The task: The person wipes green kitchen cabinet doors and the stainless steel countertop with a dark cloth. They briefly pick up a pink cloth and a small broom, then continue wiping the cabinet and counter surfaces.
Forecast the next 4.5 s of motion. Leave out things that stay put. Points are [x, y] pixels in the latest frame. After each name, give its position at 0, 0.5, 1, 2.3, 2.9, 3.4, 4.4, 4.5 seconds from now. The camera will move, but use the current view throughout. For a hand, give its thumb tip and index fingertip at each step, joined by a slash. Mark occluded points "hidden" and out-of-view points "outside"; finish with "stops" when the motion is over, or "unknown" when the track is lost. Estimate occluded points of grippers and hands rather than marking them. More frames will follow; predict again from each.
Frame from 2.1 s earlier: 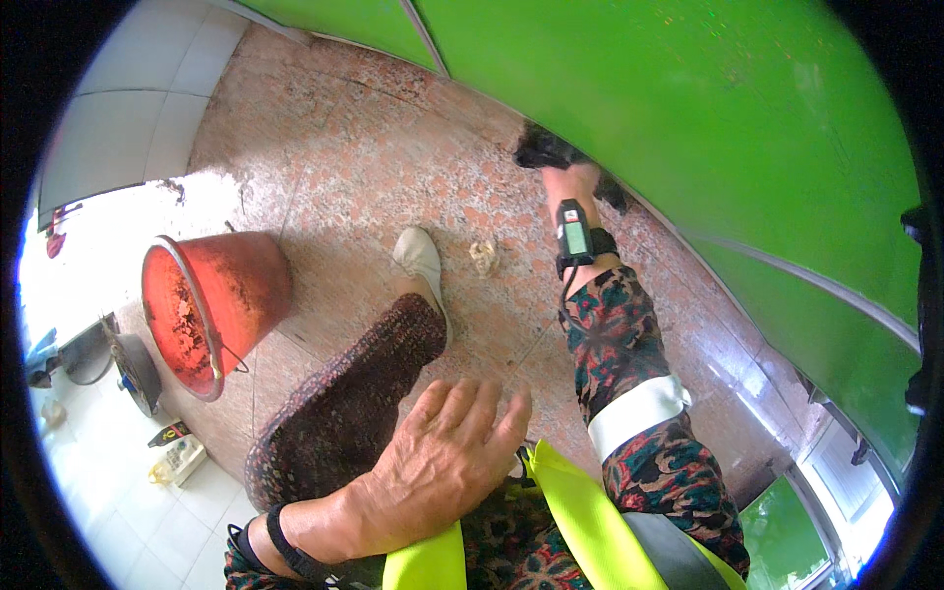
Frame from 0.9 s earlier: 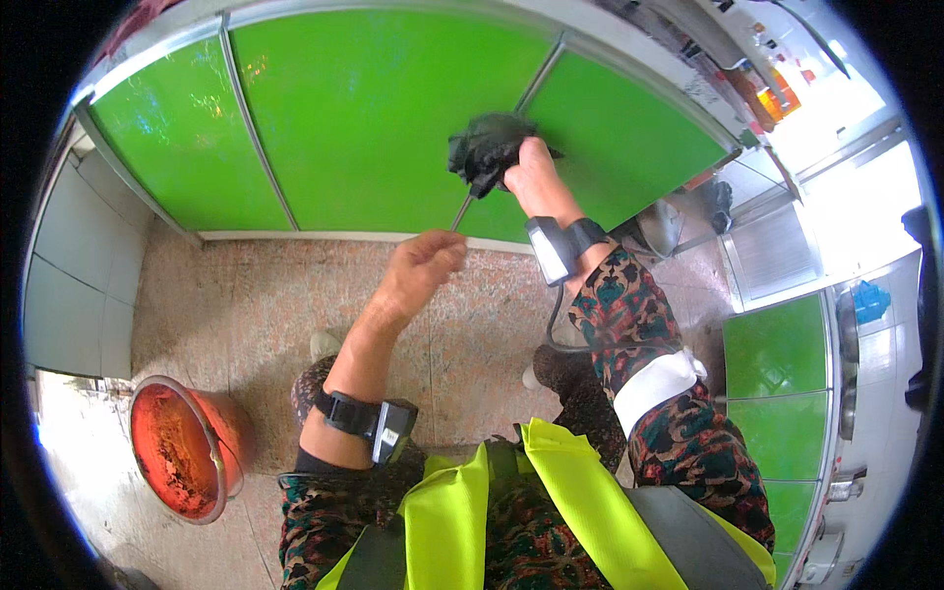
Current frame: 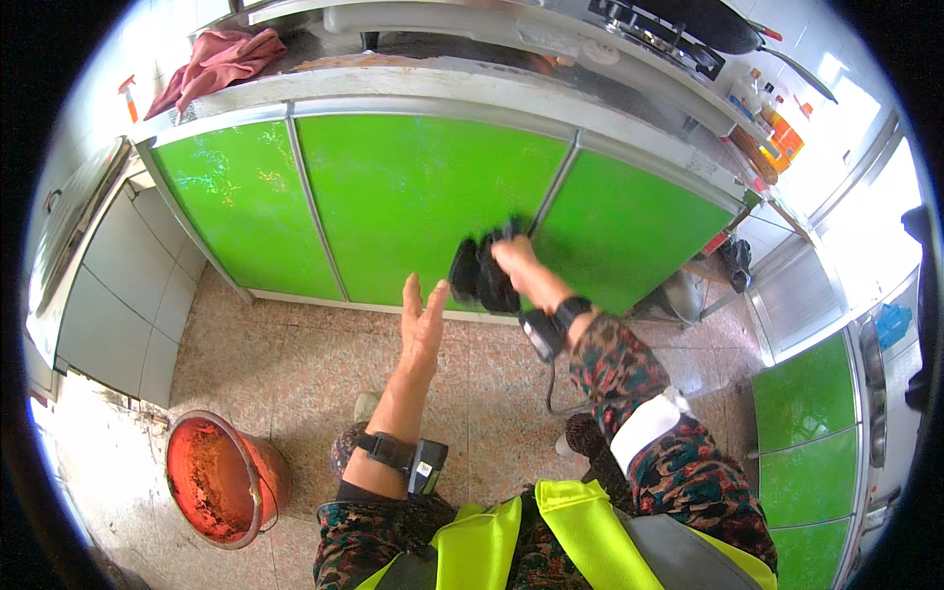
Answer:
dark cleaning cloth: [484, 268] [480, 298] [456, 295] [512, 110] [561, 360] [524, 385] [563, 329] [554, 324]
left hand: [443, 285]/[418, 278] [448, 293]/[482, 302] [434, 289]/[456, 280] [449, 276]/[470, 277] [503, 344]/[502, 337] [455, 463]/[450, 466] [609, 174]/[602, 162] [614, 158]/[599, 148]
right hand: [491, 249]/[496, 257] [473, 264]/[469, 266] [455, 315]/[472, 239] [523, 130]/[516, 125] [569, 357]/[570, 343] [532, 409]/[529, 376] [560, 322]/[568, 307] [553, 320]/[562, 301]

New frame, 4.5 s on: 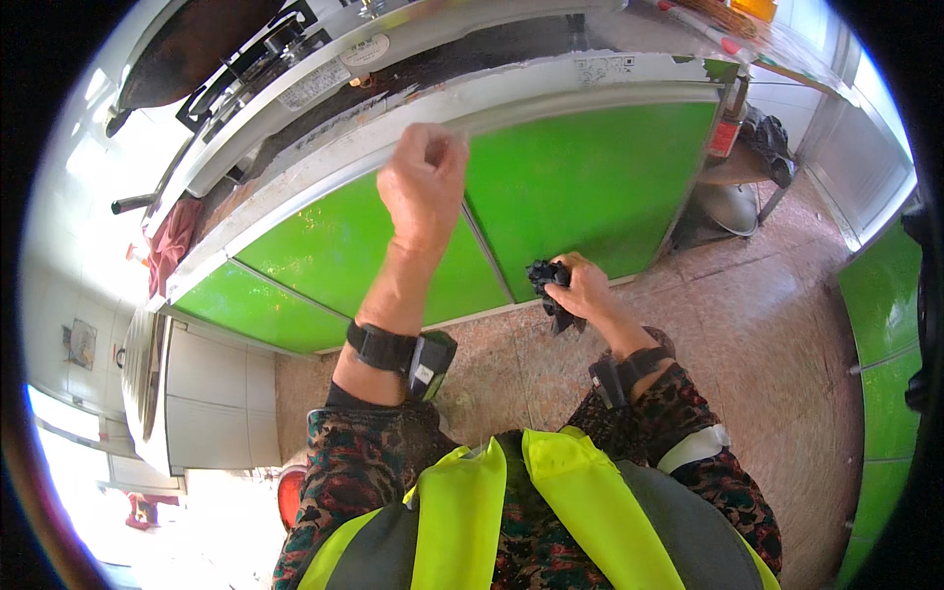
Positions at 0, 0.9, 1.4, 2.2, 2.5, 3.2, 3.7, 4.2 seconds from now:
left hand: [461, 136]/[443, 135] [464, 105]/[452, 112] [459, 108]/[451, 114] [456, 107]/[450, 117] [449, 118]/[445, 126] [448, 123]/[451, 129] [470, 149]/[466, 134] [472, 128]/[445, 91]

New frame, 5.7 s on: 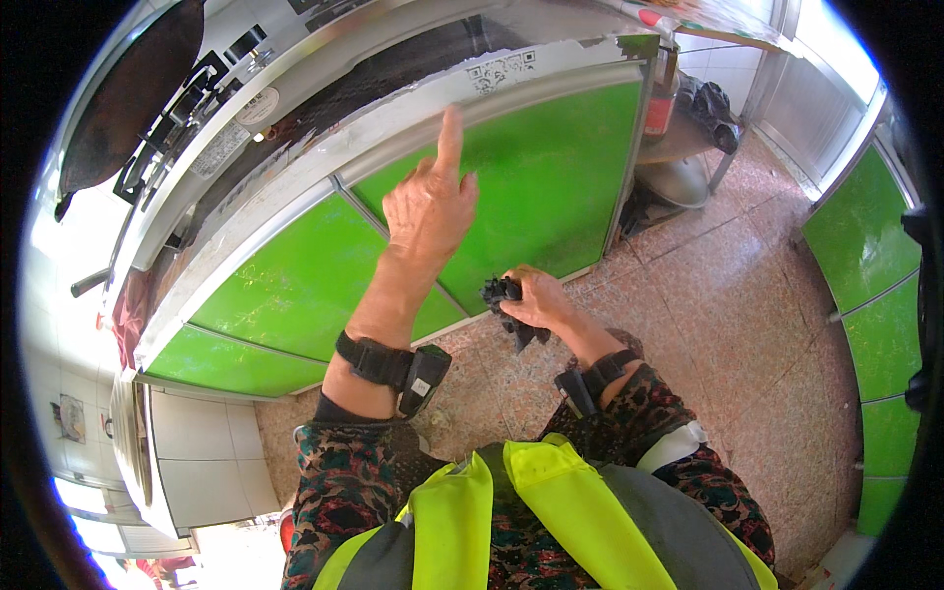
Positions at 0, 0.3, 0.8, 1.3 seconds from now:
left hand: [467, 179]/[446, 103] [473, 177]/[454, 107] [484, 171]/[461, 125] [463, 93]/[478, 102]

